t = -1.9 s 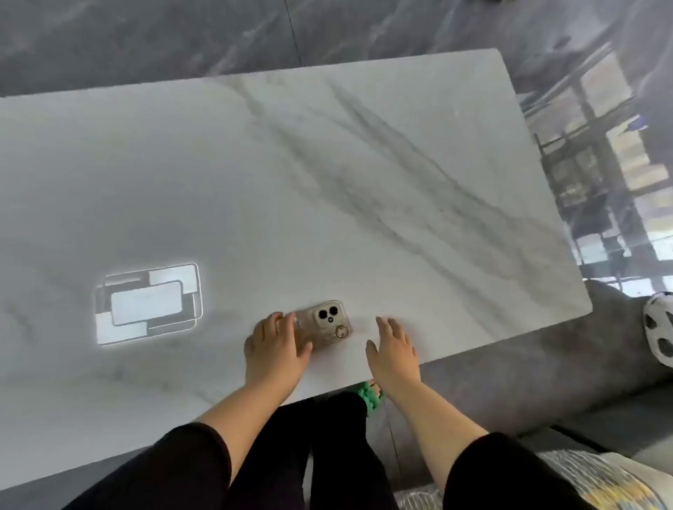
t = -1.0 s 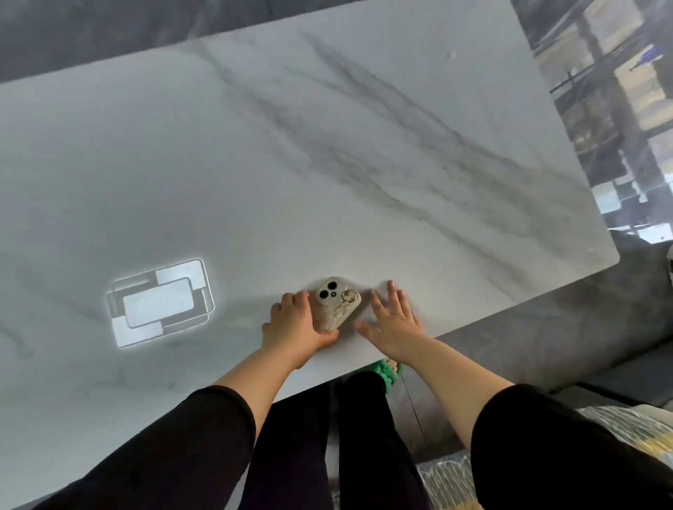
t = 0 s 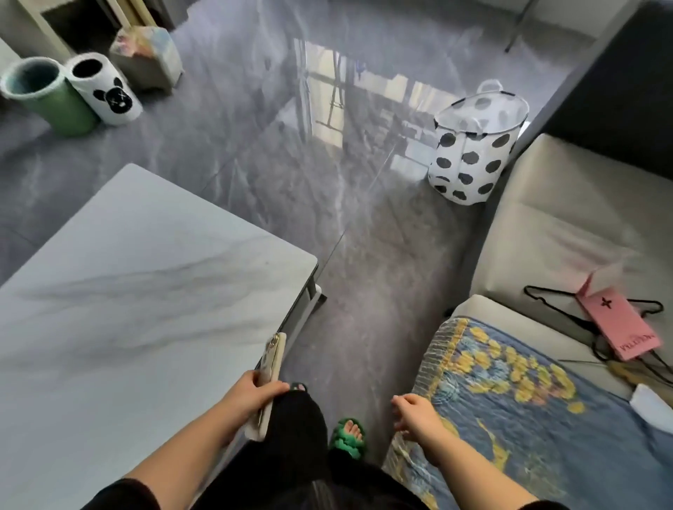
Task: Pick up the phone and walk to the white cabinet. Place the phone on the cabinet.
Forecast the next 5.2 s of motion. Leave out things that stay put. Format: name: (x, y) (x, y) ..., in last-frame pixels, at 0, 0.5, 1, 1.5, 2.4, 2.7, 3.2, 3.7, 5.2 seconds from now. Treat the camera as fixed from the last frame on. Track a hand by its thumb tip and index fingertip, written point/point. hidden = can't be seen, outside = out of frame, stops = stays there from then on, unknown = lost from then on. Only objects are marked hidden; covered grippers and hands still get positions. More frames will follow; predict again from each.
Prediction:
smartphone in a cream patterned case: (267, 385) (299, 238) (314, 134) (234, 135) (45, 92) outside outside outside outside
left hand: (289, 386)/(269, 377) (316, 229)/(307, 246) (324, 122)/(323, 141) (239, 122)/(247, 136) (46, 79)/(59, 94) outside outside outside outside
right hand: (396, 401)/(392, 412) (401, 228)/(397, 236) (415, 131)/(416, 136) (256, 68)/(257, 72) (92, 41)/(99, 47) outside outside outside outside

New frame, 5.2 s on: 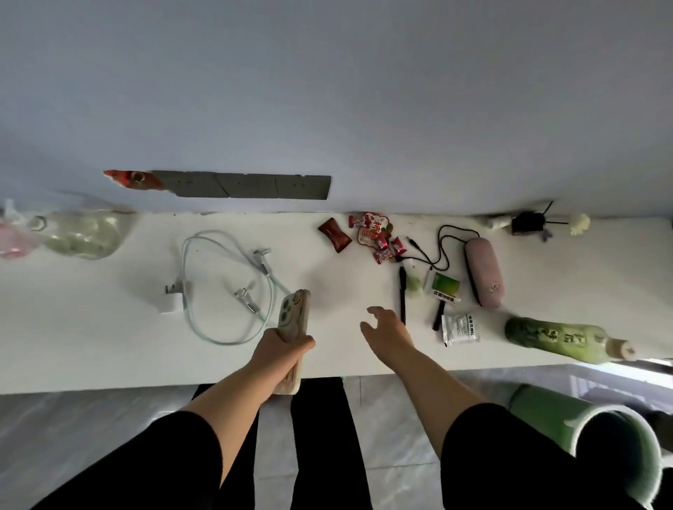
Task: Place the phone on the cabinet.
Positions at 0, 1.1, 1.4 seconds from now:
smartphone in a cream patterned case: (291, 341) (329, 281) (331, 280)
left hand: (313, 342)/(302, 349) (351, 288)/(310, 273) (352, 288)/(312, 273)
right hand: (364, 323)/(369, 310) (323, 347)/(367, 291) (324, 346)/(368, 291)

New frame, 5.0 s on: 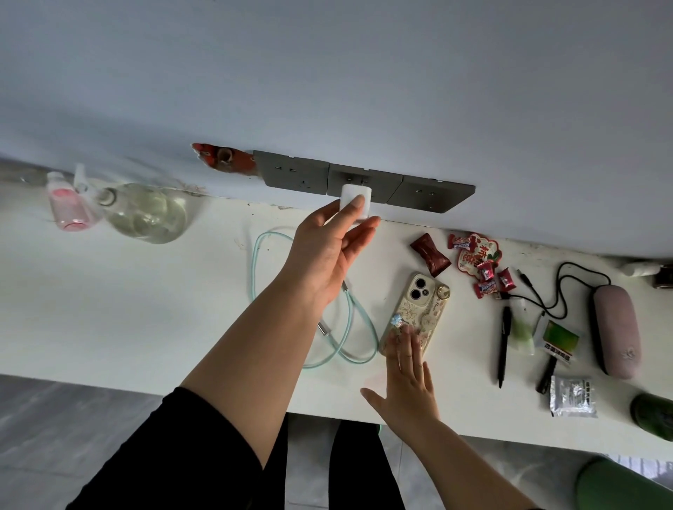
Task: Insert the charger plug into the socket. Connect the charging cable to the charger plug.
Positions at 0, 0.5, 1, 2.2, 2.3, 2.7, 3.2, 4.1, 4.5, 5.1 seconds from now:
mint green charging cable: (253, 284) (253, 284) (253, 284) (256, 303) (255, 302) (261, 298) (261, 301) (258, 300) (259, 301) (261, 295)
left hand: (361, 201)/(363, 202) (355, 205)/(357, 204) (356, 198)/(359, 200) (315, 319)/(310, 305) (320, 314)/(313, 300) (346, 257)/(348, 254) (348, 233)/(357, 238) (354, 221)/(362, 225) (354, 220)/(363, 225) (350, 223)/(365, 230)

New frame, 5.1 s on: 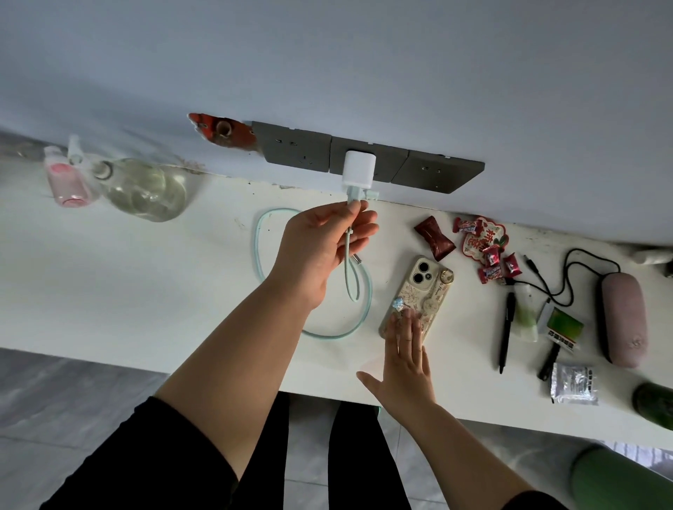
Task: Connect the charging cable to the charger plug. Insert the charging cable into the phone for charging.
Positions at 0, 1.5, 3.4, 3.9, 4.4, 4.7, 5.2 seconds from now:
smartphone in a cream patterned case: (417, 300) (418, 297) hidden hidden (549, 326) (477, 369) (434, 330)
mint green charging cable: (259, 271) (240, 276) (285, 302) stops
left hand: (352, 200)/(367, 208) (365, 303)/(359, 315) (556, 417)/(604, 482) (539, 412)/(599, 471) (462, 355)/(483, 373) (419, 314)/(465, 330) (413, 307)/(449, 318)
right hand: (359, 371)/(402, 316) (387, 286)/(449, 294) unknown

